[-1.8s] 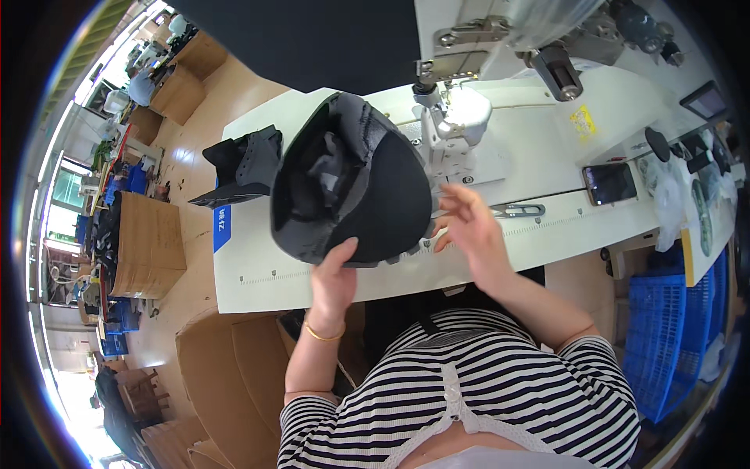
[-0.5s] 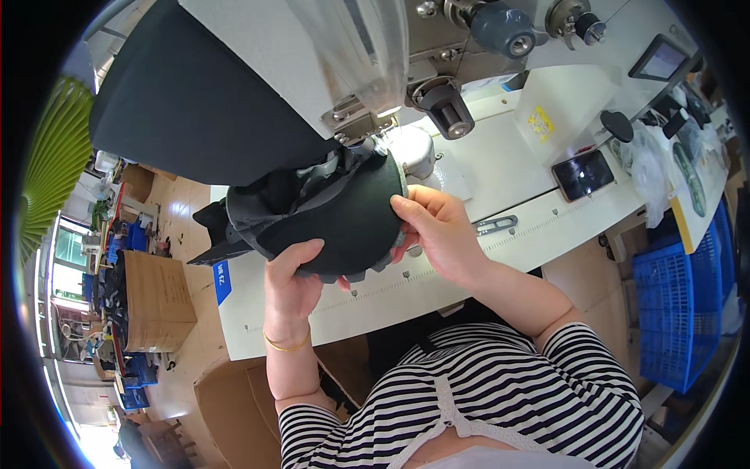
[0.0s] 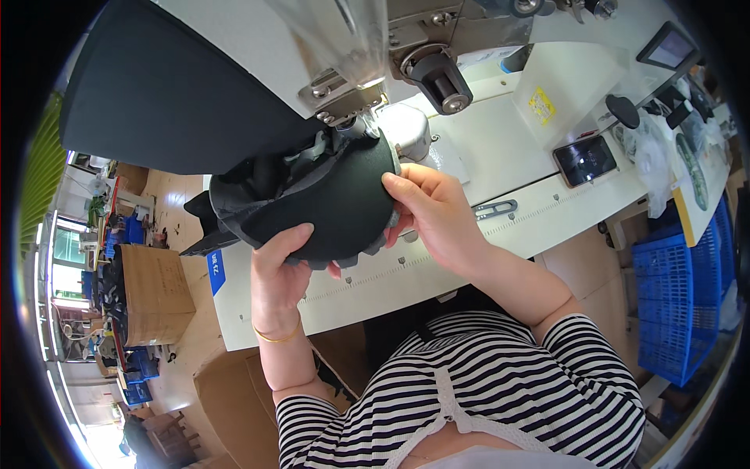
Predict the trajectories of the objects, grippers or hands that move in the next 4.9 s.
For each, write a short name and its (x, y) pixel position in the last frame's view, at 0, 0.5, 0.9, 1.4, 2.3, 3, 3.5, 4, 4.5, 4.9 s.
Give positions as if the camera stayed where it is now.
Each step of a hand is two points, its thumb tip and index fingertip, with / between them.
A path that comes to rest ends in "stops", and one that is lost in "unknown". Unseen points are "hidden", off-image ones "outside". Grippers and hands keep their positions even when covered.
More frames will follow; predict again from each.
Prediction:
black shoe upper with grey lining: (307, 199) (309, 194) (305, 181) (301, 180) (299, 208) (311, 208) (306, 211) (300, 210) stops
left hand: (302, 230)/(316, 206) (302, 223)/(318, 199) (306, 207)/(333, 198) (326, 198)/(342, 183) (387, 174)/(401, 165) (226, 185)/(252, 171) (208, 188)/(239, 192) (190, 208)/(227, 191) (184, 201)/(223, 230) (203, 182)/(233, 184)
right hand: (390, 177)/(375, 194) (390, 183)/(372, 196) (392, 161)/(376, 183) (395, 155)/(378, 180) (401, 153)/(387, 172) (388, 199)/(369, 207) (396, 192)/(380, 207) (401, 171)/(378, 183) (395, 166)/(373, 179) (402, 176)/(377, 182)

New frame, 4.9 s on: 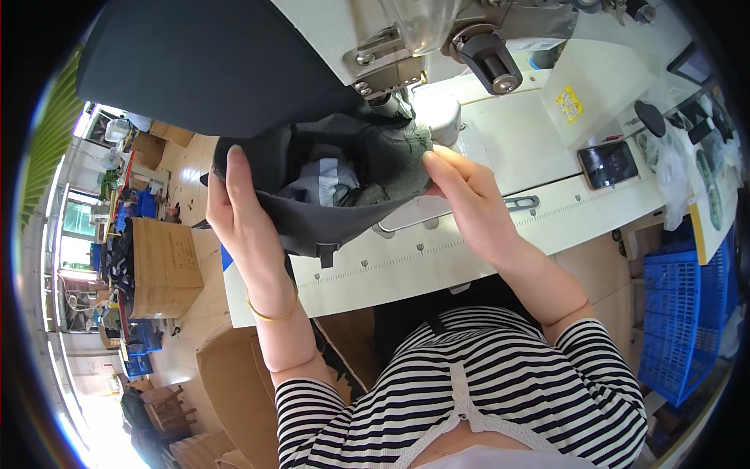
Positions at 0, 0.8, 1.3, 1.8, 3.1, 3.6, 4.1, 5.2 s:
black shoe upper with grey lining: (205, 179) (205, 179) (234, 197) (196, 221) (332, 180) (333, 171) (338, 167) (331, 156)
left hand: (223, 150)/(254, 155) (287, 95)/(268, 97) (218, 220)/(208, 217) (209, 205)/(218, 205) (340, 216)/(352, 183) (336, 209)/(346, 176) (336, 205)/(345, 174) (348, 174)/(348, 147)
right hand: (430, 160)/(403, 164) (456, 236)/(441, 235) (416, 264)/(408, 267) (392, 272)/(385, 269) (428, 163)/(407, 176) (426, 163)/(406, 176) (426, 157)/(408, 175) (424, 144)/(406, 173)

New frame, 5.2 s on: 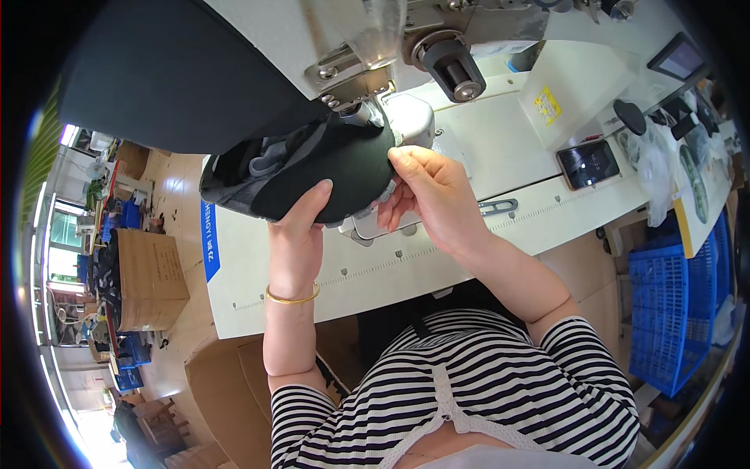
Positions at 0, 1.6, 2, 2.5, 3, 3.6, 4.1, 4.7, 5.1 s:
black shoe upper with grey lining: (300, 170) (326, 192) (316, 197) (310, 199) (314, 200) (313, 191) (315, 184) hidden hidden
left hand: (324, 184)/(324, 157) (222, 253)/(237, 229) (230, 158)/(263, 144) (212, 190)/(243, 165) (204, 202)/(243, 175) (205, 188)/(242, 169) (238, 158)/(244, 161) (258, 109)/(253, 106) (213, 344)/(206, 343)
right hand: (399, 151)/(381, 181) (410, 172)/(390, 185) (383, 190)/(362, 199) (400, 170)/(381, 192) (404, 159)/(400, 189) (410, 163)/(389, 178) (402, 160)/(396, 182) (396, 259)/(381, 258) (354, 311)/(350, 315)

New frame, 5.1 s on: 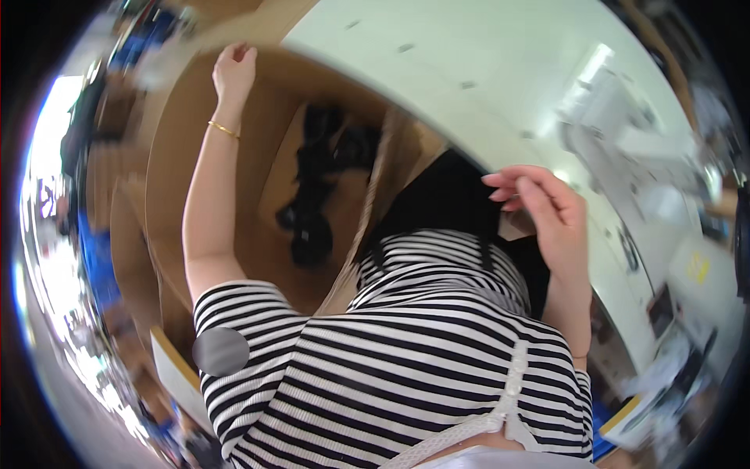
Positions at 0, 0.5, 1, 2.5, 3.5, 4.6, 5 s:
black shoe upper with grey lining: hidden (342, 147) (342, 147) (315, 136) (554, 101) (594, 118) (627, 116)
black shoe upper with grey lining: hidden (296, 164) (296, 164) (254, 138) outside outside outside
left hand: (250, 50)/(242, 45) (299, 234)/(290, 241) (325, 145)/(306, 143) (275, 144)/(272, 140) outside (503, 94)/(555, 135) (586, 154)/(607, 154)
right hand: (525, 181)/(504, 174) (340, 107)/(333, 85) (321, 74)/(299, 43) (316, 64)/(295, 44) (561, 168)/(561, 146) (633, 175)/(621, 185) (655, 181)/(633, 183)

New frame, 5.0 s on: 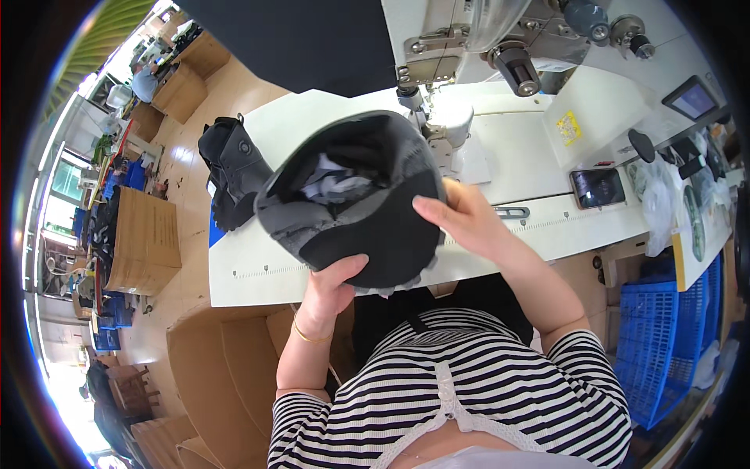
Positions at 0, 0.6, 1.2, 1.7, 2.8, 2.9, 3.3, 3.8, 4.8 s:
black shoe upper with grey lining: (354, 202) (342, 160) (338, 153) (336, 153) (339, 143) (339, 143) (339, 136) (338, 149) (350, 172)
left hand: (357, 255)/(373, 232) (353, 195)/(371, 184) (357, 188)/(375, 172) (347, 213)/(365, 183) (351, 169)/(365, 163) (350, 168)/(365, 162) (367, 156)/(379, 145) (392, 146)/(392, 135) (266, 139)/(293, 132)
right hand: (419, 194)/(419, 210) (435, 172)/(420, 190) (435, 171)/(422, 192) (436, 171)/(425, 192) (432, 153)/(418, 174) (430, 151)/(416, 172) (431, 145)/(416, 168) (435, 142)/(425, 165) (418, 167)/(401, 181)

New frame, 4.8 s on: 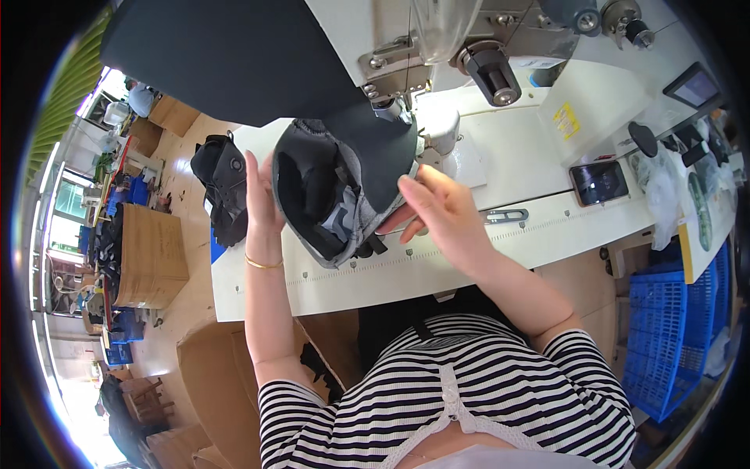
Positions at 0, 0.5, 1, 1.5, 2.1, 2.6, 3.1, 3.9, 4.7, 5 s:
black shoe upper with grey lining: (223, 188) (223, 188) (223, 188) (223, 188) (223, 188) (223, 188) (223, 188) (288, 236) (335, 199) (343, 181)
left hand: (258, 155)/(285, 146) (227, 162)/(252, 139) (228, 169)/(259, 137) (230, 165)/(249, 125) (235, 156)/(253, 129) (252, 126)/(251, 130) (252, 86)/(241, 93) (218, 162)/(240, 150) (331, 243)/(330, 211) (328, 204)/(340, 185)
right hand: (409, 179)/(393, 193) (418, 169)/(402, 190) (427, 172)/(405, 188) (430, 157)/(407, 167) (428, 161)/(408, 172) (424, 175)/(407, 191) (414, 221)/(398, 222) (354, 244)/(348, 208) (409, 210)/(405, 221) (420, 170)/(419, 195)

